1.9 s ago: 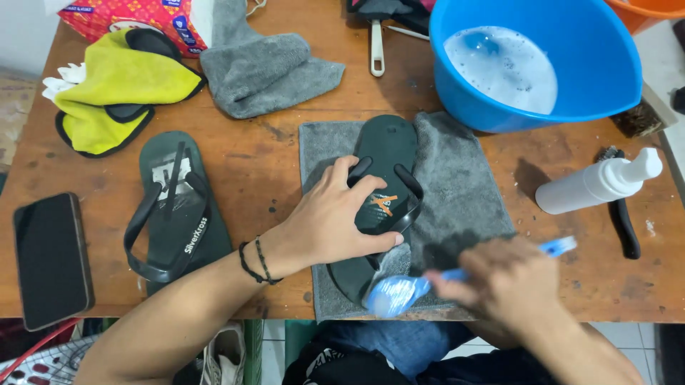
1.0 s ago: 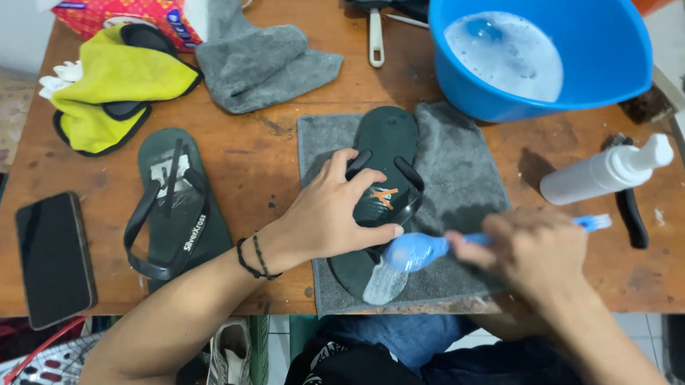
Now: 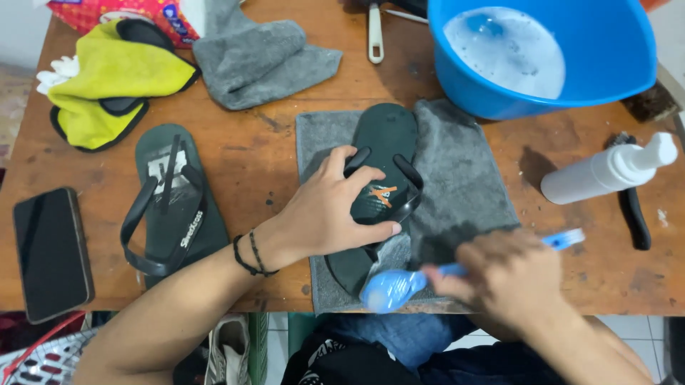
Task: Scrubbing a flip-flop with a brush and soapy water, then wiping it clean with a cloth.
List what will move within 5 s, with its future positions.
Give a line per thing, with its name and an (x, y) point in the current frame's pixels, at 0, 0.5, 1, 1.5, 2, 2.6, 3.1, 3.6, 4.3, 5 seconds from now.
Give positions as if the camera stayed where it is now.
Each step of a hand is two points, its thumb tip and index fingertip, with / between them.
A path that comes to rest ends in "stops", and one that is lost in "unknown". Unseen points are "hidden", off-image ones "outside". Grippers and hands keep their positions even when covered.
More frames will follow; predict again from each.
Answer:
blue scrub brush: (454, 272) (470, 252) (481, 239) (444, 292) (463, 316) (420, 299) (434, 328) (415, 284) (413, 293) (416, 299)
left hand: (393, 231)/(382, 177) (394, 231)/(381, 177) (392, 232)/(381, 178) (396, 234)/(381, 179) (374, 239)/(362, 235) (355, 233)/(353, 239) (362, 245)/(366, 228) (349, 182)/(340, 189) (329, 183)/(338, 191) (336, 182)/(334, 192)
right hand: (422, 279)/(481, 285) (440, 256)/(499, 264) (445, 238)/(509, 252) (399, 284)/(461, 308) (422, 295)/(483, 340) (431, 315)/(396, 279) (447, 325)/(426, 318) (414, 305)/(386, 265) (415, 312)/(384, 275) (415, 322)/(385, 283)

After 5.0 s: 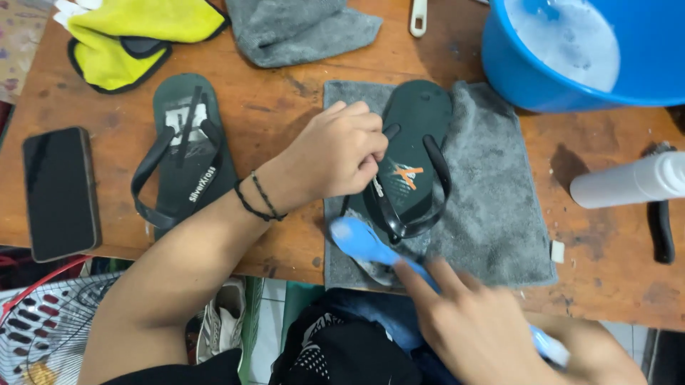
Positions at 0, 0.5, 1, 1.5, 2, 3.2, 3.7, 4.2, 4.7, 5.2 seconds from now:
blue scrub brush: (431, 281) (447, 289) (456, 302) (434, 272) (454, 316) (447, 281) (464, 297) (496, 283) (464, 273) (507, 255)
right hand: (427, 303)/(401, 262) (443, 305)/(417, 265) (461, 319)/(435, 286) (433, 292)/(408, 250) (461, 347)/(431, 297) (436, 300)/(415, 270) (457, 316)/(425, 282) (484, 297)/(482, 296) (453, 290)/(433, 277) (506, 271)/(495, 259)

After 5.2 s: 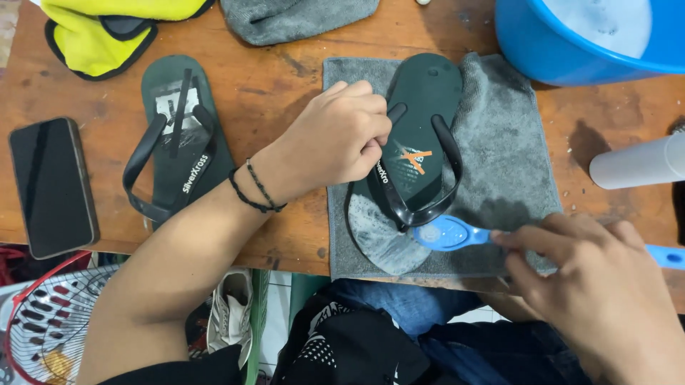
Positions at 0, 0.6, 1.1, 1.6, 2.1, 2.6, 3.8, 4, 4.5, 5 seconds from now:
blue scrub brush: (519, 241) (527, 239) (504, 261) (533, 239) (510, 245) (519, 239) (429, 289) (432, 279) (434, 310) (428, 282)
left hand: (366, 134)/(363, 149) (367, 134)/(363, 149) (364, 136)/(364, 148) (365, 137)/(365, 148) (364, 136)/(364, 148) (365, 135)/(364, 148) (369, 135)/(367, 147) (364, 118)/(393, 113) (360, 120)/(386, 121) (362, 121)/(384, 122)
right hand: (518, 257)/(506, 245) (521, 255)/(511, 243) (480, 284)/(472, 272) (512, 256)/(502, 244) (475, 264)/(471, 251) (487, 255)/(482, 243) (419, 285)/(411, 264) (426, 286)/(411, 244) (418, 288)/(420, 290) (428, 296)/(408, 255)

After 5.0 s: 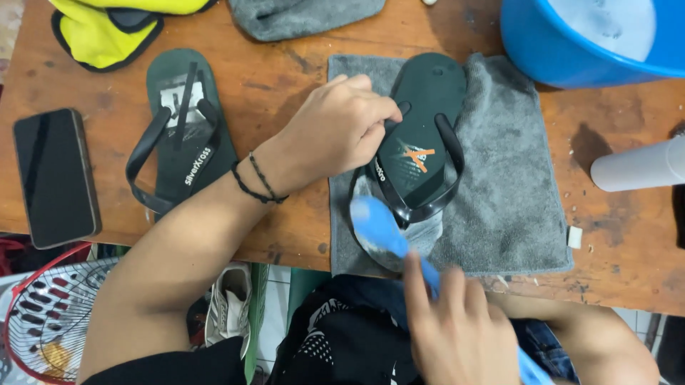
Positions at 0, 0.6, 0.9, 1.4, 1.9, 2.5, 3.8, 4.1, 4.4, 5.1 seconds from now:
blue scrub brush: (433, 280) (455, 279) (438, 264) (443, 267) (460, 300) (452, 289) (438, 282) (450, 310) (460, 329) (446, 282)
right hand: (433, 294)/(414, 253) (449, 300)/(423, 249) (429, 286)/(414, 235) (439, 292)/(416, 235) (472, 304)/(442, 268) (440, 305)/(424, 256) (396, 256)/(413, 267) (414, 279)/(437, 305) (428, 330)/(437, 309) (400, 255)/(425, 283)

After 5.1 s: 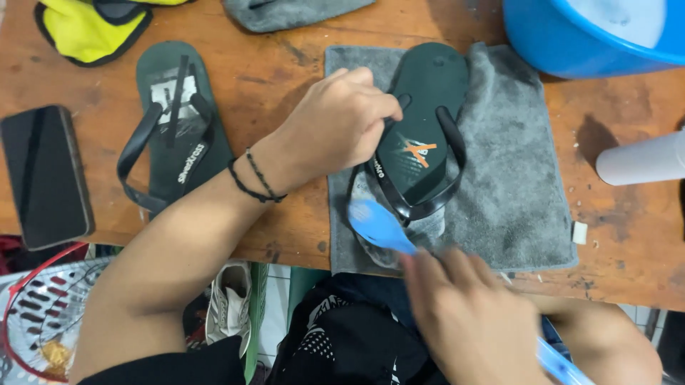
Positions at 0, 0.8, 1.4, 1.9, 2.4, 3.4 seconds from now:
blue scrub brush: (449, 280) (446, 276) (467, 311) (463, 288) (479, 260) (532, 260)
right hand: (401, 253)/(428, 282) (394, 247)/(424, 276) (432, 298)/(467, 335) (418, 268)/(449, 295) (423, 255)/(446, 263) (467, 258)/(496, 253)

